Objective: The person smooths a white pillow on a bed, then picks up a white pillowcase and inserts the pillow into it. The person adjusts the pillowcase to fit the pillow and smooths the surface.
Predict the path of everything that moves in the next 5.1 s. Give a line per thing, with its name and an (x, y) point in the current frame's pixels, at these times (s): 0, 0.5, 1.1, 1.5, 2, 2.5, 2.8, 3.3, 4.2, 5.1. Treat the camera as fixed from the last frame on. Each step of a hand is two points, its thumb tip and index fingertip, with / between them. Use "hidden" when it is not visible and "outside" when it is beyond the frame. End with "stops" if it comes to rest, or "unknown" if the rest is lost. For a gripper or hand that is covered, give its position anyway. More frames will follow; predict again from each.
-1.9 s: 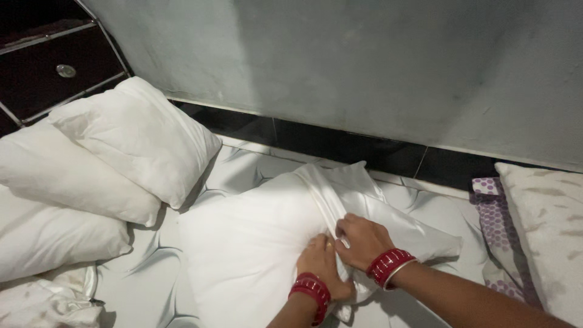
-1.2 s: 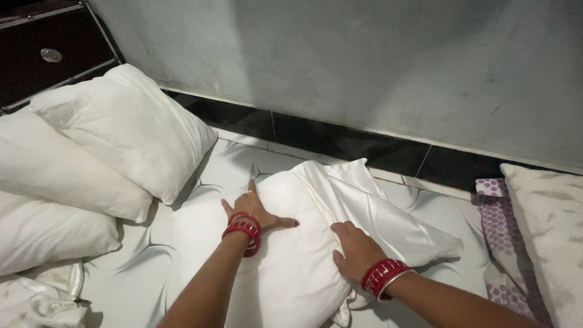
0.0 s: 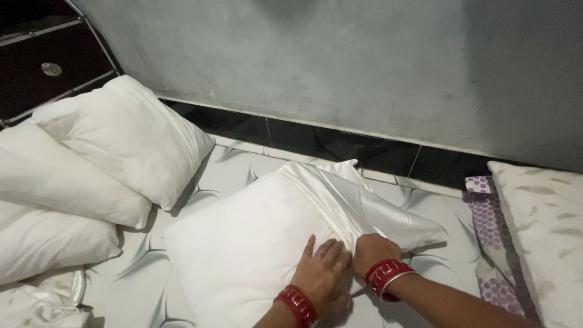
white pillow: (252, 248) (249, 251) (299, 230) (305, 244) (295, 257) (315, 244) (271, 224) (266, 226) (230, 245) (257, 255)
white satin pillowcase: (364, 210) (360, 209) (383, 81) (351, 107) (306, 127) (296, 129) (324, 150) (320, 158) (273, 199) (313, 202)
left hand: (341, 295)/(343, 254) (318, 274)/(323, 232) (305, 160)/(291, 119) (297, 176)/(298, 153) (272, 209)/(274, 202) (288, 223)/(288, 216) (294, 248)/(293, 241) (303, 248)/(300, 240) (298, 259)/(290, 249) (275, 207)/(239, 174)
right hand: (350, 260)/(365, 257) (340, 258)/(366, 255) (317, 106)/(315, 90) (295, 146)/(282, 140) (268, 211)/(251, 203) (254, 167)/(266, 132) (281, 178)/(288, 184) (279, 177)/(279, 177) (288, 168)/(307, 148) (311, 219)/(319, 212)

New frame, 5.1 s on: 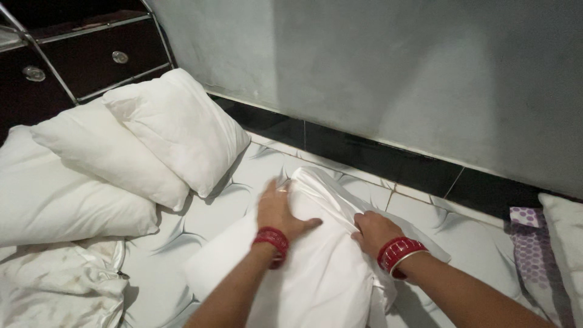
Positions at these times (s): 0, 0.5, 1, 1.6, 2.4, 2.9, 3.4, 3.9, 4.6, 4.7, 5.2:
white pillow: (296, 264) (299, 257) (284, 223) (279, 226) (281, 237) (276, 239) (274, 235) (271, 238) (279, 240) stops
white satin pillowcase: (355, 219) (350, 207) (386, 217) (378, 207) (377, 213) (384, 206) (374, 212) (374, 210) (370, 217) (379, 224) (378, 217)
left hand: (318, 219)/(286, 182) (313, 216)/(291, 188) (351, 232)/(345, 166) (342, 232)/(342, 210) (356, 257)/(348, 238) (345, 236)/(338, 230) (343, 221)/(337, 217) (343, 232)/(338, 212) (326, 217)/(345, 209) (331, 216)/(351, 210) (325, 211)/(345, 212)
right hand: (353, 236)/(361, 230) (346, 240)/(351, 212) (379, 175)/(379, 154) (345, 187)/(345, 185) (347, 186)/(357, 191) (316, 216)/(322, 218) (354, 197)/(356, 195) (335, 194)/(348, 196) (344, 182)/(353, 176) (350, 180)/(359, 170) (322, 204)/(329, 209)

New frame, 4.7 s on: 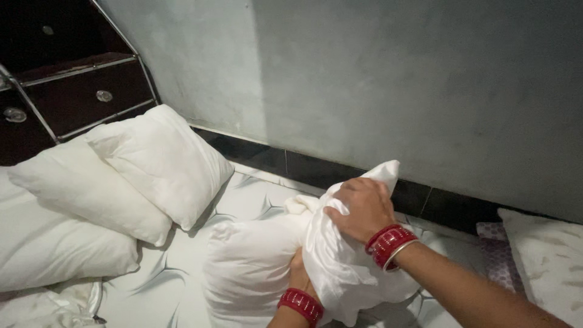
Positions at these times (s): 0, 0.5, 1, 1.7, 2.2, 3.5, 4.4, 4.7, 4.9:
white pillow: (261, 264) (261, 266) (261, 265) (258, 270) (243, 275) (328, 278) (370, 267) (360, 269) (358, 274)
white satin pillowcase: (351, 246) (350, 240) (350, 248) (357, 237) (315, 239) (310, 195) (332, 172) (310, 179) (301, 179)
left hand: (310, 240)/(328, 232) (304, 235)/(323, 235) (308, 235)/(328, 236) (302, 240)/(320, 239) (273, 244)/(285, 237) (268, 258)/(268, 261) (304, 245)/(306, 240) (334, 225)/(314, 210) (333, 231)/(314, 201)
right hand: (322, 206)/(330, 196) (298, 230)/(305, 235) (327, 203)/(337, 202) (303, 240)/(290, 234) (339, 215)/(349, 203) (343, 208)/(354, 195) (346, 164)/(396, 155) (321, 195)/(345, 177) (326, 193)/(332, 180)

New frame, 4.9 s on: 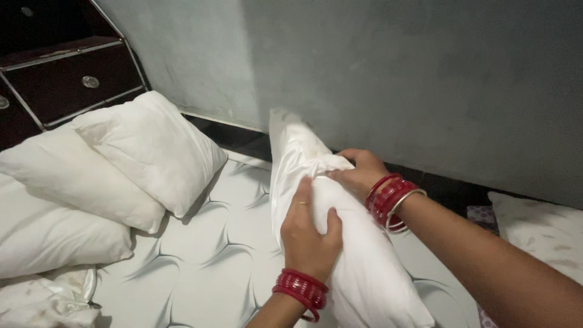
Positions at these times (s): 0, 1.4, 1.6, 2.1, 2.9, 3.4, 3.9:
white pillow: (355, 251) (327, 253) (341, 256) (346, 261) (329, 276) (326, 279) (329, 287)
white satin pillowcase: (301, 159) (285, 177) (294, 175) (299, 176) (302, 199) (294, 183) (316, 197)
left hand: (331, 208)/(312, 179) (297, 254)/(295, 247) (313, 254)/(310, 246) (311, 268)/(307, 259) (301, 264)/(294, 256) (306, 273)/(297, 263) (301, 279)/(291, 269)
right hand: (325, 173)/(331, 161) (300, 202)/(318, 221) (320, 183)/(330, 201) (321, 186)/(326, 176) (317, 219)/(326, 235) (335, 160)/(336, 176) (345, 171)/(345, 171)

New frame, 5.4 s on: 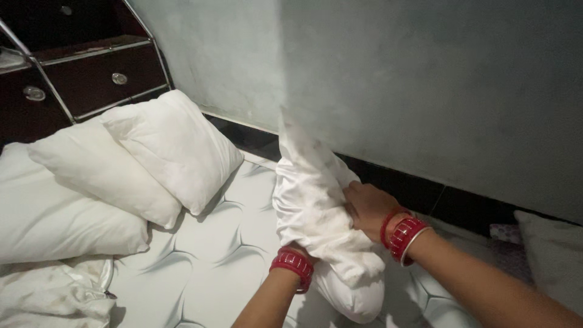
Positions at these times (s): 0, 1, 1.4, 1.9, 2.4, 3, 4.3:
white pillow: (346, 292) (319, 267) (331, 279) (335, 278) (349, 261) (348, 265) (360, 216)
white satin pillowcase: (319, 200) (297, 178) (319, 189) (319, 188) (331, 193) (327, 197) (335, 280)
left hand: (297, 283)/(297, 272) (327, 206)/(327, 208) (363, 231)/(358, 235) (385, 245)/(350, 234) (325, 246)/(330, 230) (294, 245)/(287, 237) (280, 211)/(275, 214)
right hand: (346, 207)/(348, 202) (324, 271)/(339, 247) (363, 257)/(382, 248) (370, 252)/(388, 242) (378, 265)/(400, 246) (373, 322)/(373, 231) (327, 228)/(334, 148)

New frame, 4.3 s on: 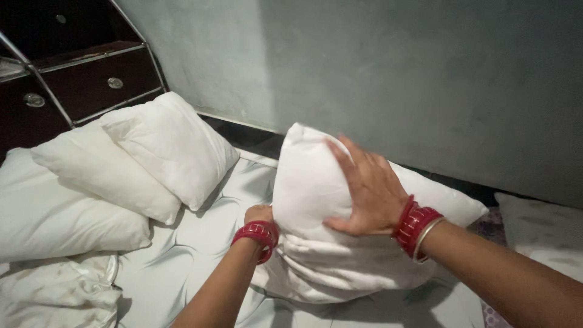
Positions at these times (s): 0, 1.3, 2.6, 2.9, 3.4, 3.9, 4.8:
white pillow: (355, 200) (371, 221) (395, 217) (397, 213) (389, 201) (356, 189) (311, 197)
white satin pillowcase: (337, 269) (358, 275) (361, 269) (368, 262) (363, 262) (331, 260) (335, 268)
left hand: (281, 205)/(277, 209) (295, 247)/(304, 246) (310, 251)/(319, 233) (318, 226)/(325, 214) (342, 239)/(319, 222) (303, 232)/(291, 217) (375, 208)/(379, 141)
right hand: (326, 214)/(328, 138) (346, 217)/(343, 165) (367, 215)/(355, 173) (378, 211)/(364, 183) (355, 210)/(358, 145) (355, 247)/(364, 239) (346, 262)/(367, 254)

